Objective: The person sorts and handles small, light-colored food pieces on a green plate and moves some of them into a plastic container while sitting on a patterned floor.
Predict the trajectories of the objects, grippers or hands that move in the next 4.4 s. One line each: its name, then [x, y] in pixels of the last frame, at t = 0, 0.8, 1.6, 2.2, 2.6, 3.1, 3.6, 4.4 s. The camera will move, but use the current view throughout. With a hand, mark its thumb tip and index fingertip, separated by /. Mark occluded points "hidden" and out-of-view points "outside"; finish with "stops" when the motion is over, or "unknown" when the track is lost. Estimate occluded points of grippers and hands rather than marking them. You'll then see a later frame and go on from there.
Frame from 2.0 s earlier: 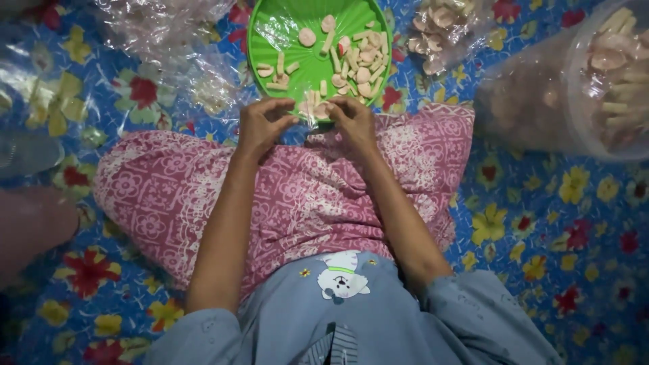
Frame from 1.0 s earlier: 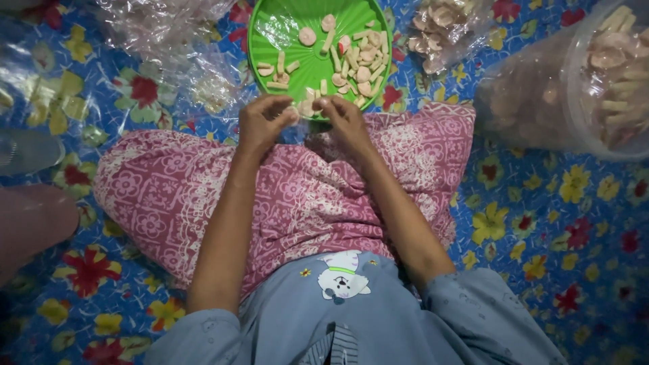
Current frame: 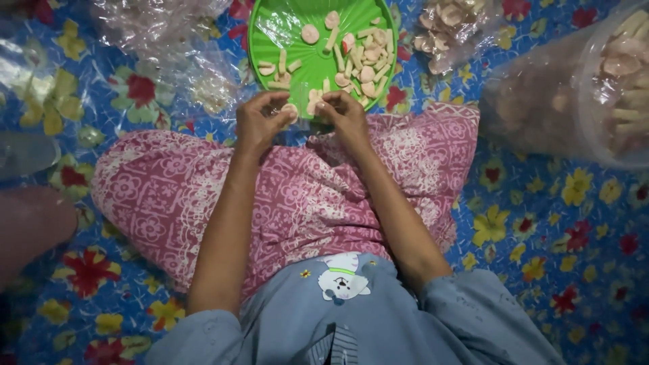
small clear plastic bag: [293, 112] [295, 123] [280, 103] [276, 93] [282, 103] [291, 117] [288, 120] [281, 107]
round pink cracker: [289, 112] hidden [278, 102] [274, 94] [280, 103] hidden hidden hidden
round pink cracker: [316, 105] [301, 121] hidden hidden hidden hidden hidden hidden
round pink cracker: [310, 33] [310, 33] [310, 33] [310, 71] [311, 97] [302, 114] hidden hidden
left hand: [293, 118]/[287, 96] [301, 127]/[294, 108] [281, 108]/[276, 89] [278, 102]/[269, 80] [287, 110]/[276, 86] [296, 125]/[290, 101] [298, 121]/[292, 101] [288, 111]/[283, 92]
right hand: [316, 107]/[321, 99] [310, 119]/[313, 116] [312, 69]/[310, 71] [310, 55]/[312, 48] [310, 103]/[317, 93] [305, 117]/[310, 109] [306, 115]/[310, 111] [367, 79]/[370, 71]

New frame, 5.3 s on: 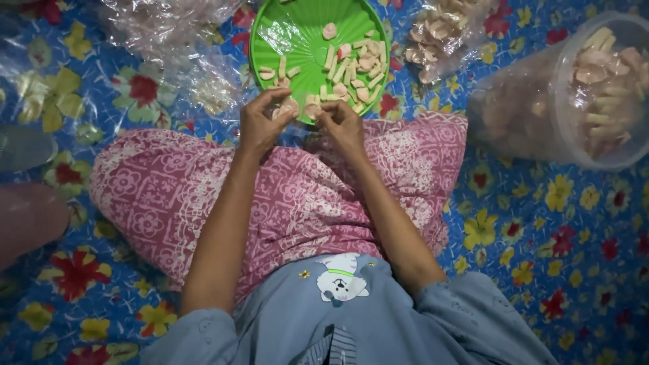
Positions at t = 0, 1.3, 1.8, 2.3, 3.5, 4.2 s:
round pink cracker: hidden hidden hidden [317, 101] [300, 104] hidden
left hand: [298, 115]/[290, 92] [293, 112]/[289, 86] [294, 106]/[287, 82] [298, 109]/[288, 84] [295, 105]/[280, 74] [300, 113]/[295, 100]
right hand: [320, 113]/[324, 107] [356, 78]/[352, 72] [368, 67]/[373, 63] [312, 109]/[321, 102] [311, 108]/[316, 104] [326, 82]/[325, 76]

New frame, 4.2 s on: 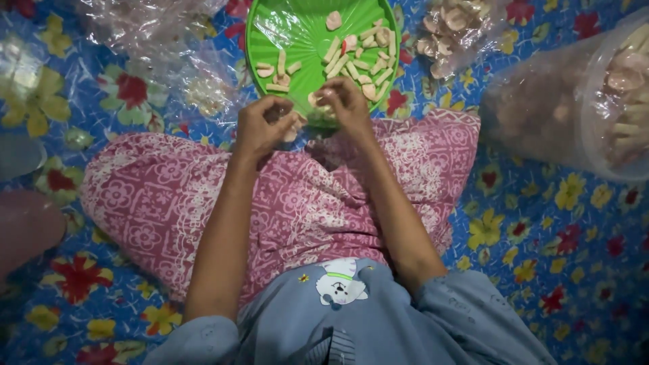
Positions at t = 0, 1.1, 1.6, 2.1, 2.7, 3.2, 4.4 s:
round pink cracker: [318, 99] [309, 101] [305, 110] [295, 119] hidden hidden hidden
left hand: [297, 123]/[292, 110] [284, 115]/[281, 101] [287, 120]/[285, 109] [287, 119]/[287, 111] [288, 118]/[290, 114] [286, 112]/[285, 104] [290, 120]/[290, 115]
right hand: [324, 92]/[324, 86] [312, 100]/[315, 93] [308, 110]/[312, 102] [294, 128]/[298, 109] [302, 120]/[299, 106] [364, 52]/[353, 41] [329, 103]/[330, 88]

